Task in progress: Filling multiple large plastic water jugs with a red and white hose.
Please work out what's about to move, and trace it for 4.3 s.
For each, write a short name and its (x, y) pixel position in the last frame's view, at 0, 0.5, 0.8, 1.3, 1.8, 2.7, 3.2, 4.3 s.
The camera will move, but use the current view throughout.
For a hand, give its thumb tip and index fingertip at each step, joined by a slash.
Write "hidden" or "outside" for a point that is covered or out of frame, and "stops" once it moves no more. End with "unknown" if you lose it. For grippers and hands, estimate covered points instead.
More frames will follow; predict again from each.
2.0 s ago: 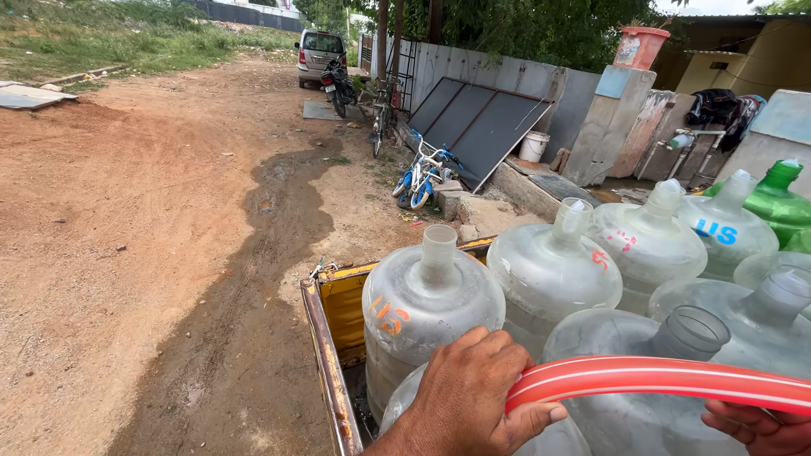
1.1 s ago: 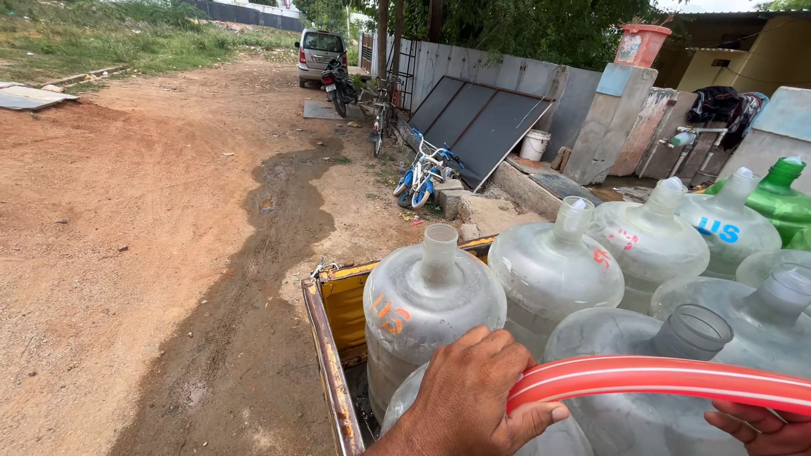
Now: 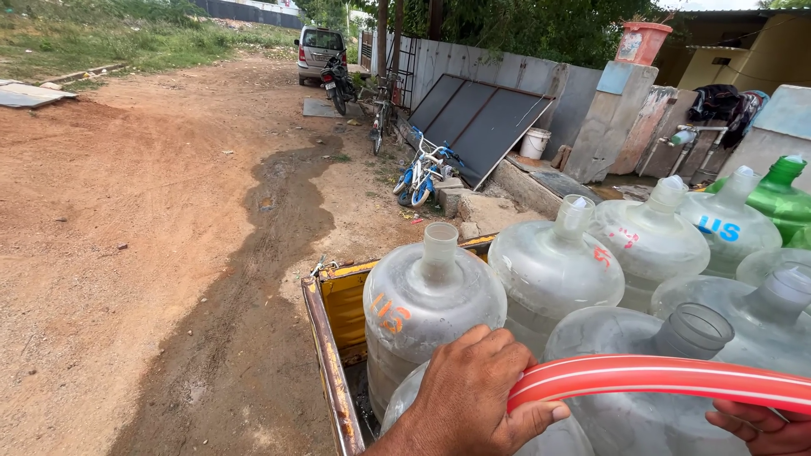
right hand: (793, 402)/(742, 376) (802, 404)/(749, 374) (786, 400)/(739, 376) (775, 400)/(732, 379) (780, 392)/(734, 378) (800, 401)/(750, 374) (796, 399)/(749, 375) (792, 400)/(749, 374)

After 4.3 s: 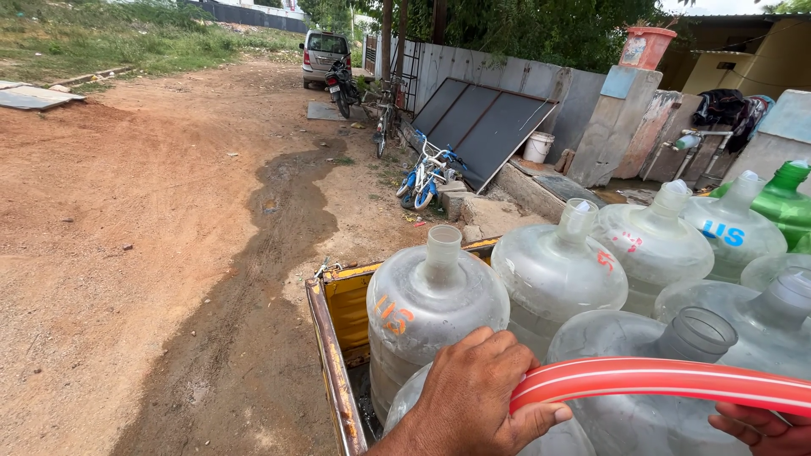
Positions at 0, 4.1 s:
right hand: (792, 402)/(749, 377) (774, 394)/(743, 378)

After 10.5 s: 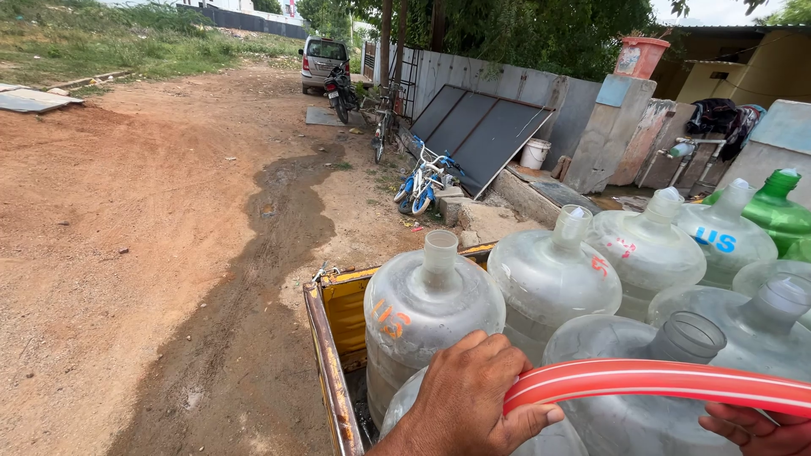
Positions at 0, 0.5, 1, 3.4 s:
red hose with white stripes: (656, 377) (655, 378) (656, 378) (695, 405)
left hand: (559, 421)/(520, 386) (559, 421)/(520, 386) (558, 422)/(519, 386) (559, 452)/(527, 393)

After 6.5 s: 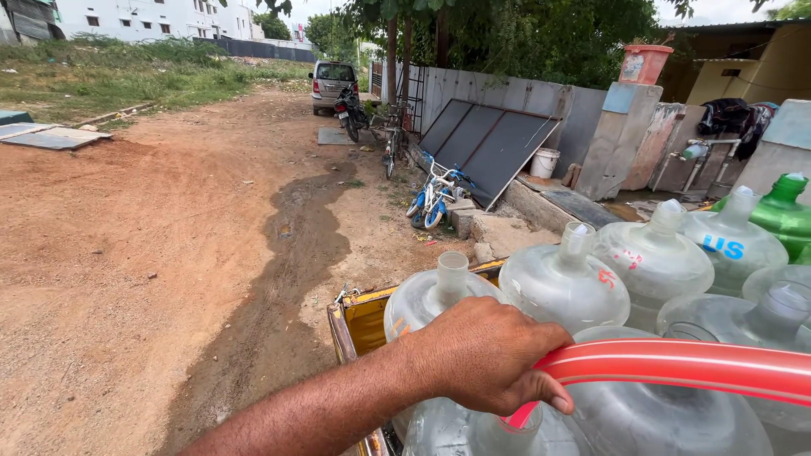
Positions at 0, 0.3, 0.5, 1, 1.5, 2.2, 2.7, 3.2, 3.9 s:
red hose with white stripes: (665, 361) (668, 344) (667, 257) (635, 241) (640, 284) (644, 293) (634, 294) (630, 296) (659, 325)
left hand: (567, 417)/(549, 360) (581, 409)/(565, 351) (569, 305)/(554, 269) (480, 256)/(479, 232) (490, 338)/(501, 303) outside/(547, 451) outside outside outside

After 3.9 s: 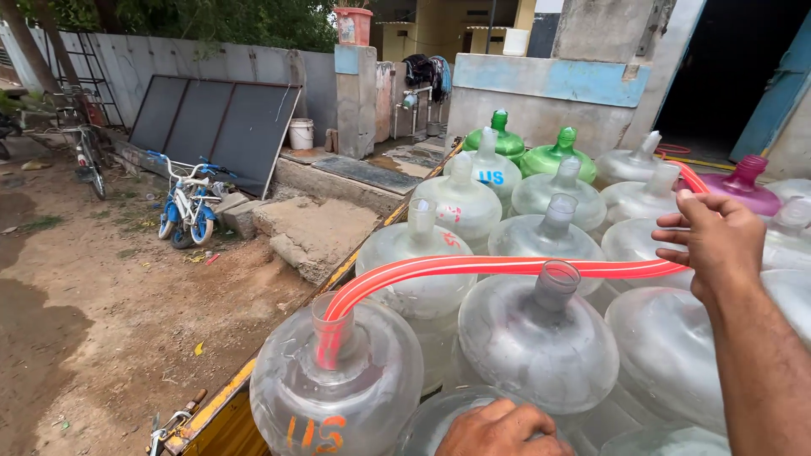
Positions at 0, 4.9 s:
red hose with white stripes: (539, 266) (485, 244)
left hand: outside/(556, 455) (378, 288)/(375, 258)

